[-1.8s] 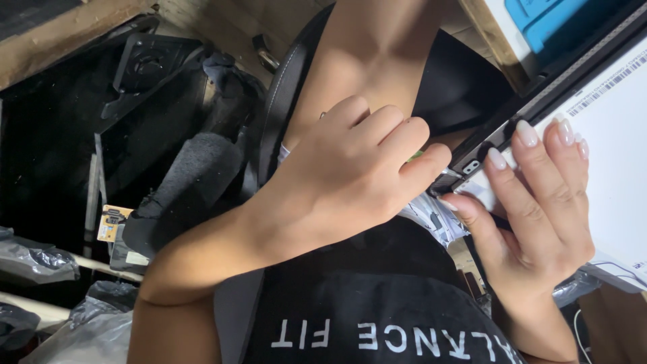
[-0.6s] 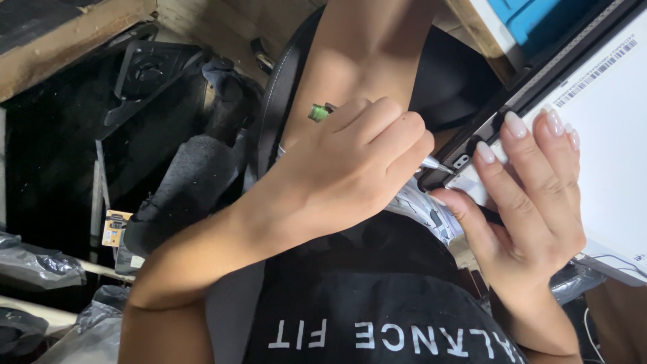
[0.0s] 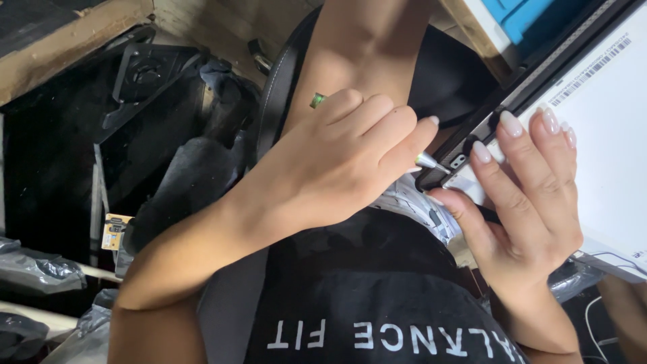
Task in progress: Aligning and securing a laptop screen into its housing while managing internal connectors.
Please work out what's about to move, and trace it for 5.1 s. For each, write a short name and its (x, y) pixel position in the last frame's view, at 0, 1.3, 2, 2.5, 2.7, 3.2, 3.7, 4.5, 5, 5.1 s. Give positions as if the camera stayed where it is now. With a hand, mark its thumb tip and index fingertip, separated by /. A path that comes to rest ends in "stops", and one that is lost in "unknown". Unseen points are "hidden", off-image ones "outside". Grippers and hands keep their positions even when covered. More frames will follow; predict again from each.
green precision screwdriver: (376, 135) (381, 133) (381, 134) (384, 131) (377, 139) (394, 143) (396, 133) (409, 157) (384, 141) (384, 142)
left hand: (413, 134)/(415, 131) (400, 126)/(382, 163) (410, 128)/(395, 149) (444, 145)/(426, 149) (453, 142)/(422, 152) (415, 126)/(430, 126) (396, 140)/(368, 135) (408, 169)/(402, 153) (384, 141)/(373, 137) (384, 140)/(370, 138)
right hand: (437, 190)/(477, 154) (437, 189)/(476, 154) (437, 191)/(478, 154) (438, 191)/(479, 155) (430, 184)/(455, 157) (442, 170)/(436, 163) (437, 202)/(476, 136) (437, 193)/(465, 152) stops

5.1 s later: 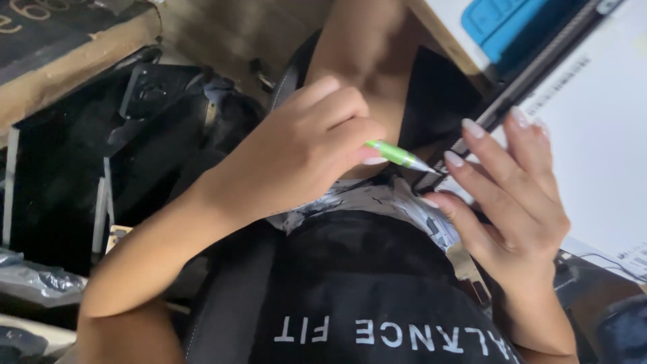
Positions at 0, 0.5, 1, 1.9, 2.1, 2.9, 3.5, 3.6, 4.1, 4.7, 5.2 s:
left hand: (380, 147)/(367, 145) (375, 146)/(360, 150) (376, 155)/(356, 153) (374, 156)/(356, 151) (373, 157)/(359, 151) (371, 160)/(365, 155) (373, 165)/(367, 155) (384, 163)/(366, 153) (372, 153)/(380, 148) (389, 149)/(384, 143) (396, 150)/(356, 154)

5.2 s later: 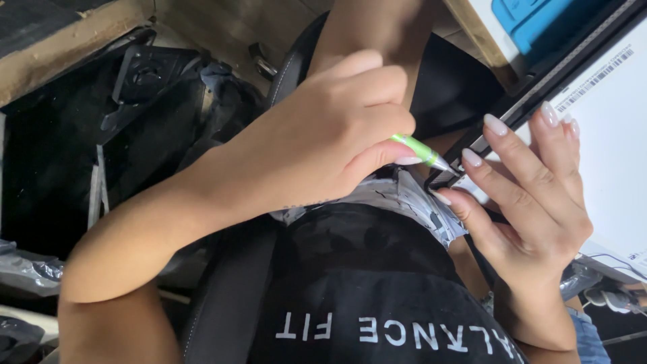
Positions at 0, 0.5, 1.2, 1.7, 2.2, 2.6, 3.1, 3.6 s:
green precision screwdriver: (399, 139) (399, 143) (391, 141) (386, 146) (396, 142) (390, 145) (393, 147) (413, 161)
left hand: (418, 149)/(375, 152) (407, 152)/(368, 154) (410, 152)/(366, 153) (405, 160)/(374, 158) (400, 145)/(373, 164) (402, 149)/(377, 162) (407, 149)/(376, 168) (423, 162)/(395, 169)

